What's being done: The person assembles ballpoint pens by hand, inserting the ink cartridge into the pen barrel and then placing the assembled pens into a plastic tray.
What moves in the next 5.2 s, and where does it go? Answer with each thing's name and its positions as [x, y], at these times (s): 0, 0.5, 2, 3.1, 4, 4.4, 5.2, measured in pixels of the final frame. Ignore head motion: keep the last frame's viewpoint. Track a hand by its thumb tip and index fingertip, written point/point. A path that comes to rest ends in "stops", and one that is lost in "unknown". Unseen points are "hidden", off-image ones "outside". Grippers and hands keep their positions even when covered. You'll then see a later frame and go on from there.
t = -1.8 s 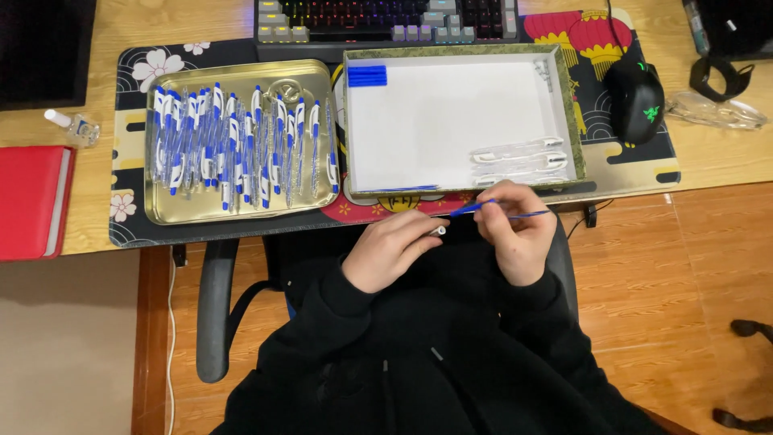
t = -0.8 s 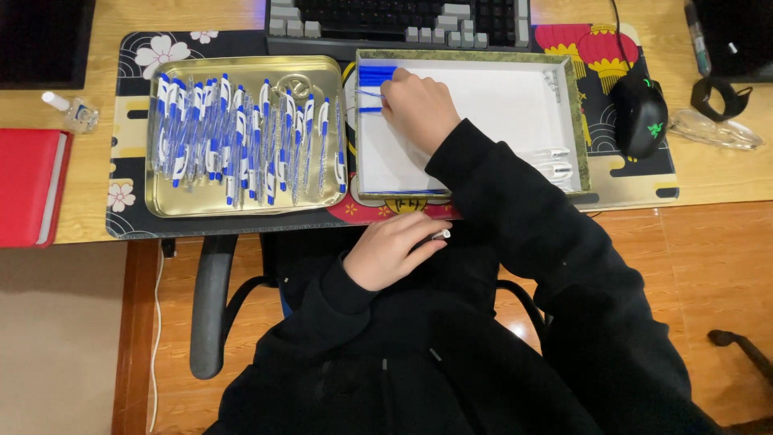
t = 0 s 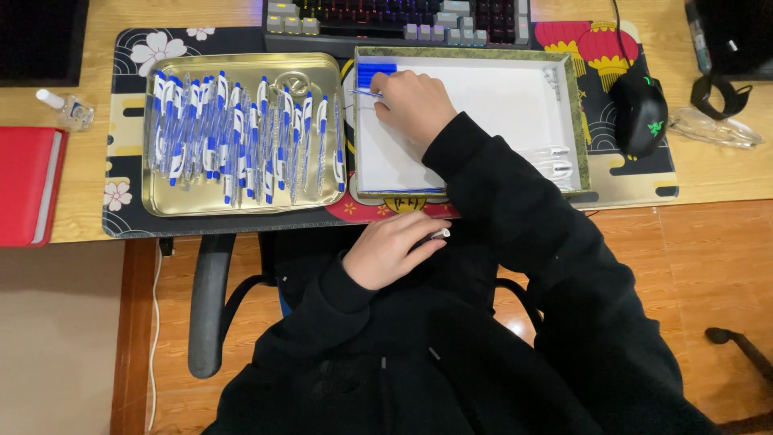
blue ink refill: [374, 94] [384, 99] [688, 35] [637, 45] [556, 55] [546, 63] [593, 55]
clear pen barrel with white clip: [441, 233] [436, 229] [590, 56] [620, 60] [561, 53] [540, 52] [556, 84]
blue ink refill: hidden hidden [417, 159] [411, 187] [423, 190] [408, 186] [408, 186]
left hand: [440, 242]/[445, 226] [436, 238]/[444, 219] [384, 198]/[392, 187] [381, 184]/[381, 181] [412, 198]/[406, 179] [409, 195]/[407, 175] [405, 197]/[406, 178]
right hand: [384, 98]/[383, 95] [391, 105]/[390, 97] [594, 46]/[578, 50] [592, 47]/[590, 69] [555, 65]/[579, 72] [547, 82]/[565, 93] [561, 95]/[570, 77]

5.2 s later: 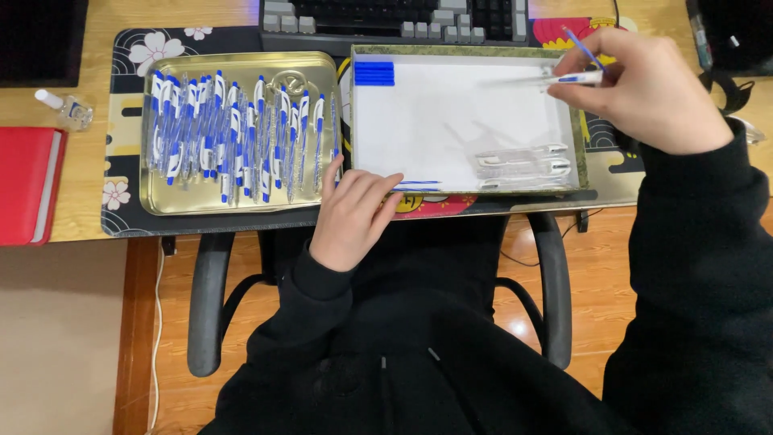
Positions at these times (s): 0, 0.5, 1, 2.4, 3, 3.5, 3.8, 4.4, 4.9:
blue ink refill: [587, 52] [495, 119] [506, 123] [496, 149] [484, 167] [465, 194] [475, 199] [486, 204] [495, 227]
clear pen barrel with white clip: [550, 81] [525, 127] [519, 145] hidden hidden [516, 149] stops
clear pen barrel with white clip: hidden hidden hidden hidden [242, 134] [412, 196] [440, 216] [412, 226] [416, 222]
blue pen plunger: hidden hidden hidden hidden hidden hidden hidden [368, 230] [399, 202]
left hand: [399, 195]/[400, 177] [393, 195]/[394, 177] [378, 194]/[384, 176] [249, 154]/[248, 134] [249, 147]/[242, 121] [393, 216]/[402, 195] [425, 234]/[439, 217] [422, 234]/[420, 215] [425, 228]/[419, 210]
right hand: [555, 92]/[564, 74] [501, 132]/[493, 115] [497, 146]/[498, 136] [484, 168]/[480, 157] [474, 186]/[465, 170] [439, 212]/[431, 177] [447, 207]/[440, 200] [461, 213]/[453, 221] [495, 213]/[454, 213]

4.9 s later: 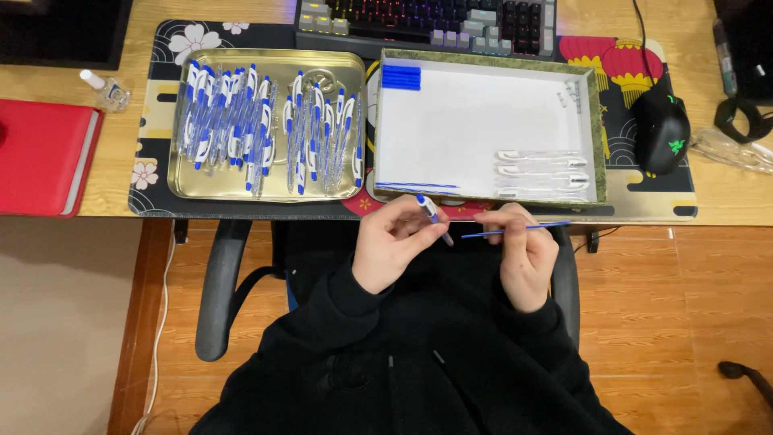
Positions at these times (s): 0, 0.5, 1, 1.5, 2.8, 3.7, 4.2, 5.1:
blue ink refill: [515, 230] [495, 249] [501, 242] [507, 229] [501, 174] [402, 49] [425, 70] [451, 133]
clear pen barrel with white clip: [436, 220] [436, 217] [440, 219] [448, 244] [445, 231] [449, 243] [458, 248] [418, 222]
blue pen plunger: [420, 199] [419, 177] [425, 200] [447, 250] [458, 189] [395, 90] stops
left hand: [445, 227]/[440, 209] [442, 222]/[436, 194] [446, 226]/[439, 203] [459, 247]/[459, 228] [447, 231]/[460, 230] [446, 248]/[462, 242] [452, 256]/[467, 247] [420, 222]/[427, 210]
right hand: [517, 215]/[474, 213] [476, 233]/[457, 224] [474, 227]/[455, 221] [495, 221]/[465, 238] [462, 170]/[456, 178] [399, 65]/[409, 57] [430, 74]/[431, 75] [438, 136]/[426, 141]

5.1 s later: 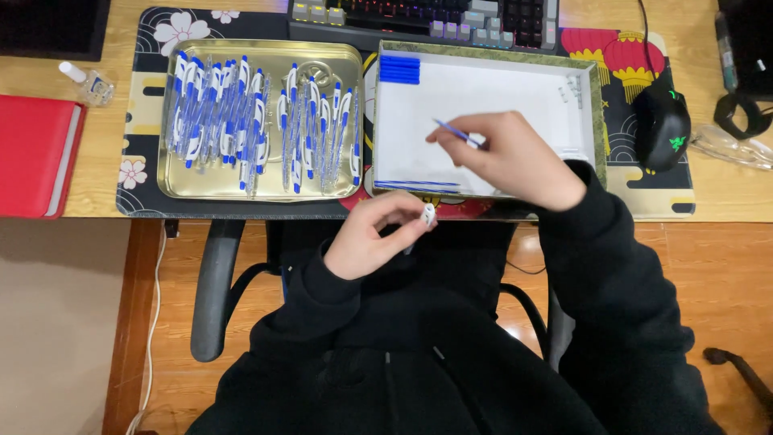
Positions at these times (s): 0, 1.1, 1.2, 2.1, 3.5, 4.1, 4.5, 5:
blue ink refill: [458, 133] [564, 116] [640, 80] [643, 76] [580, 65] [571, 105] [556, 160] [556, 169]
clear pen barrel with white clip: [423, 225] [510, 130] [569, 97] [607, 89] [584, 56] [557, 117] [546, 174] [545, 177]
blue ink refill: hidden [442, 196] [456, 184] [447, 164] [428, 169] stops
left hand: [425, 225]/[432, 212] [431, 217]/[443, 210] [430, 218]/[442, 215] [402, 192]/[408, 175] [392, 180]/[399, 170] [412, 192]/[415, 182] stops
right hand: [445, 136]/[431, 140] [506, 136]/[496, 124] [559, 105]/[547, 95] [575, 92]/[567, 93] [580, 81]/[595, 81] [560, 128]/[560, 123] [552, 183]/[543, 182] [554, 193]/[549, 194]

